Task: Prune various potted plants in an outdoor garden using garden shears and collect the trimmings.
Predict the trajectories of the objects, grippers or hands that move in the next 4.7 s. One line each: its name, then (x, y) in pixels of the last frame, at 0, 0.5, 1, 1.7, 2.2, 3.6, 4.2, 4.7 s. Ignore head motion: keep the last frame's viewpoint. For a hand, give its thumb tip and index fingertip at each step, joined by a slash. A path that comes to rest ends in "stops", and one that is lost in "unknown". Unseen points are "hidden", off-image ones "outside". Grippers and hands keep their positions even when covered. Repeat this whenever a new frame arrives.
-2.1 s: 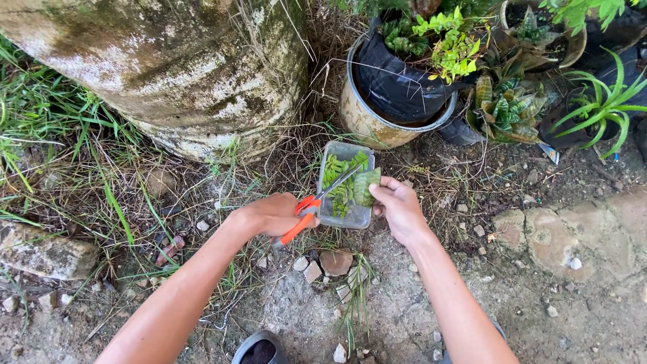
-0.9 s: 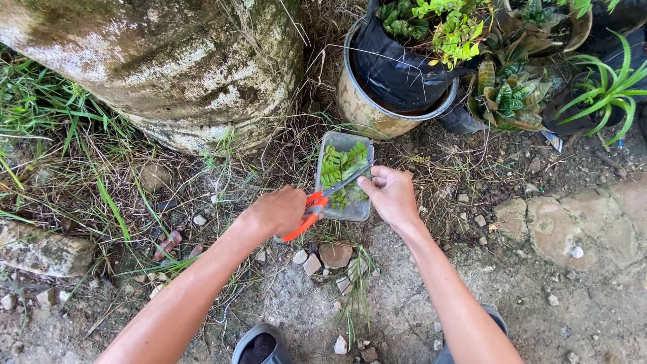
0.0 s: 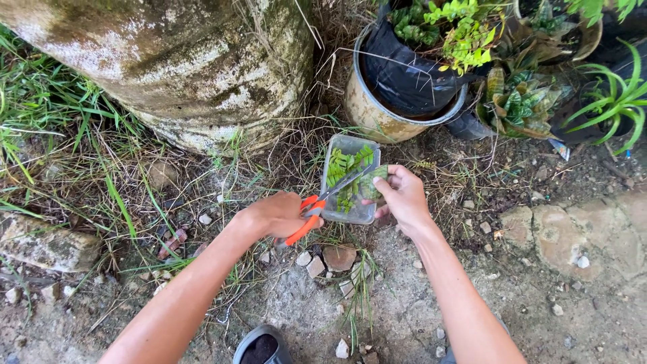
orange-handled garden shears: (321, 200) (332, 195) (333, 197) (328, 208) (326, 203) (334, 198) (327, 196) (333, 197)
left hand: (320, 225)/(286, 232) (330, 221)/(304, 217) (328, 215)/(303, 214) (327, 229)/(298, 230) (323, 229)/(293, 235) (337, 217)/(307, 226) (330, 221)/(294, 229) (339, 219)/(306, 225)
right hand: (376, 179)/(375, 175) (371, 182)/(366, 179) (370, 183)/(367, 183) (362, 197)/(364, 201) (370, 195)/(367, 187) (366, 180)/(364, 178) (376, 173)/(372, 167) (367, 174)/(366, 171)

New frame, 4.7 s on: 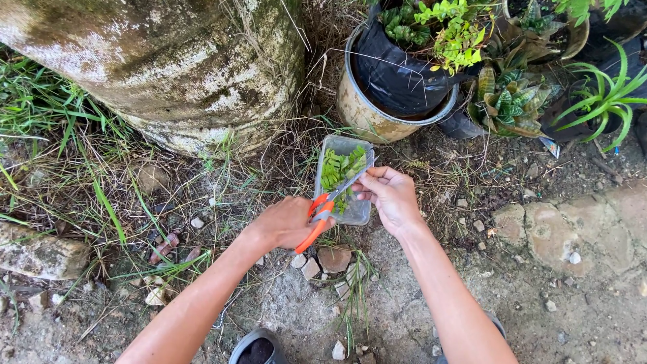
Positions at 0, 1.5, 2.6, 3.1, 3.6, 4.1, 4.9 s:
orange-handled garden shears: (329, 200) (316, 194) (400, 163) (462, 155) (490, 150) (471, 174) (470, 165)
left hand: (335, 224)/(301, 230) (320, 217)/(282, 228) (375, 182)/(355, 160) (444, 167)/(424, 154) (477, 157)/(456, 145) (487, 190)/(439, 204) (470, 185)/(428, 187)
right hand: (362, 176)/(361, 174) (366, 180)/(363, 169) (578, 135)/(577, 121) (554, 106)/(549, 107) (568, 123)/(566, 132) (504, 150)/(507, 160) (556, 129)/(562, 125)

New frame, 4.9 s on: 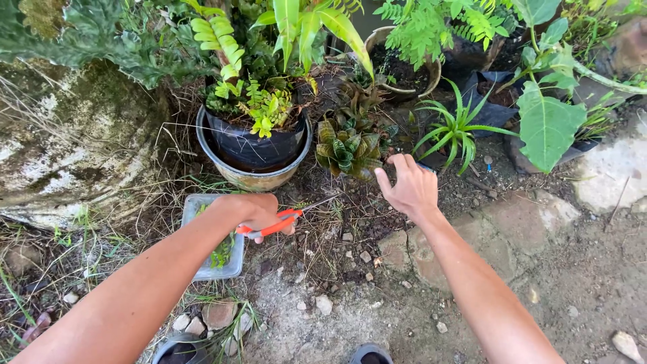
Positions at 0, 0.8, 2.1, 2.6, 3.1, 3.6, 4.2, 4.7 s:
orange-handled garden shears: (296, 212) (285, 195) (220, 140) (229, 140) (255, 144) (266, 147) (269, 155) (255, 186)
thin twig with few leaves: hidden hidden (309, 76) (312, 81) (351, 99) (357, 104) (354, 111) (331, 114)
left hand: (296, 232)/(257, 239) (277, 219)/(244, 218) (223, 162)/(197, 185) (228, 165)/(205, 185) (254, 154)/(253, 191) (274, 151)/(269, 185) (270, 178)/(263, 190) (251, 211)/(244, 217)
right hand: (378, 168)/(392, 162) (352, 218)/(379, 219) (291, 67)/(296, 63) (289, 79)/(288, 77) (323, 99)/(320, 100) (330, 105)/(326, 109) (333, 125)/(333, 128) (325, 137)/(325, 138)

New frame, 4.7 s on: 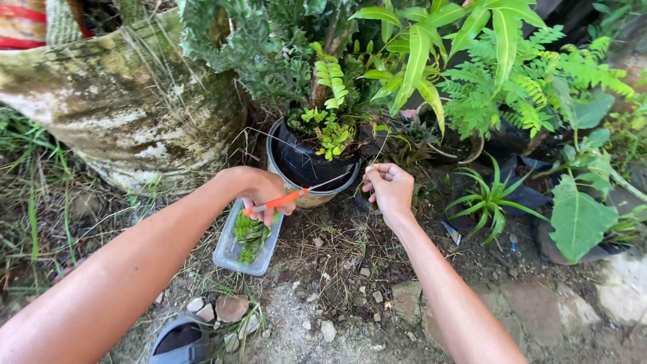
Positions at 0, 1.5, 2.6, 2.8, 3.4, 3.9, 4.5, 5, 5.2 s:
orange-handled garden shears: (300, 192) (193, 224) (191, 233) (197, 237) (197, 247) (217, 251) (225, 247) (232, 250) (229, 254)
thin twig with few leaves: (379, 152) (256, 226) (255, 212) (250, 217) (246, 231) (240, 232) (248, 221) (245, 225) (245, 227)
left hand: (293, 212)/(282, 217) (169, 213)/(158, 211) (185, 254)/(154, 258) (194, 258)/(167, 264) (204, 259)/(181, 282) (222, 261)/(207, 278) (237, 257)/(217, 285) (241, 261)/(224, 285) (237, 266)/(220, 289)
right hand: (369, 169)/(368, 169) (272, 238)/(273, 239) (260, 218)/(266, 222) (255, 219)/(258, 225) (252, 238)/(253, 241) (243, 239)/(245, 244) (253, 224)/(253, 223) (247, 230)/(247, 232) (247, 234)/(248, 236)

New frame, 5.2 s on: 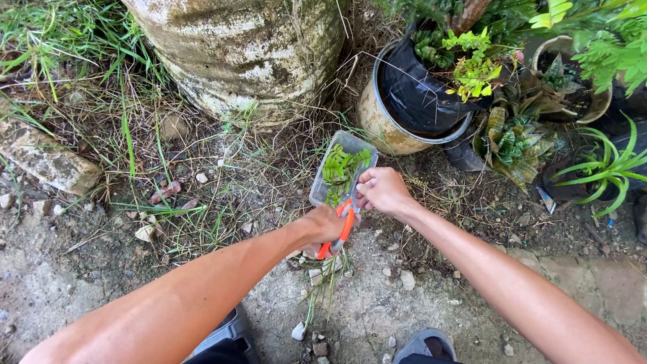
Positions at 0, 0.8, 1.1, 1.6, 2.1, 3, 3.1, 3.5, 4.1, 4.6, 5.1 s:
orange-handled garden shears: (349, 204) (346, 208) (344, 210) (331, 188) (334, 186) (377, 109) (384, 92) (394, 74) (396, 79) (390, 76) (378, 75)
thin twig with few leaves: (357, 178) (359, 179) (358, 180) (364, 162) (371, 160) hidden hidden hidden hidden hidden hidden
small leafy green sprig: hidden hidden hidden hidden hidden hidden hidden (481, 74) (480, 77) (477, 75) (468, 78)
left hand: (359, 218)/(339, 238) (358, 225)/(330, 238) (355, 224)/(334, 244) (342, 198)/(320, 222) (346, 200)/(320, 221) (352, 132)/(332, 112) (357, 118)/(336, 93) (360, 85)/(355, 91) (369, 89)/(364, 101) (359, 87)/(354, 94) (352, 104)/(332, 99)
right hand: (360, 186)/(358, 188) (364, 184)/(364, 187) (364, 188)/(363, 187) (377, 164)/(373, 159) (382, 160)/(382, 160) (477, 88)/(483, 86) (487, 77)/(496, 70) (486, 53)/(488, 48) (482, 53)/(483, 50) (485, 49)/(483, 46) (473, 70)/(474, 73)

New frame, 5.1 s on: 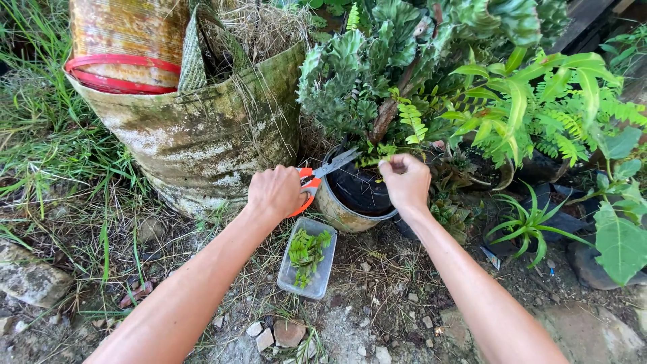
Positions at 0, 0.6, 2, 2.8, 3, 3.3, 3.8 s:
orange-handled garden shears: (317, 173) (309, 200) (297, 219) (278, 268) (284, 261) (287, 257) (281, 257)
small leafy green sprig: (382, 169) (364, 195) (347, 198) (317, 255) stops
left hand: (301, 195)/(285, 193) (298, 219)/(273, 212) (293, 240)/(278, 245) (269, 286)/(248, 290) (279, 276)/(257, 276) (285, 272)/(262, 268) (279, 271)/(251, 275)
right hand: (384, 163)/(385, 165) (365, 189)/(367, 178) (355, 215)/(354, 210) (324, 266)/(323, 262) (320, 268)/(319, 266) stops

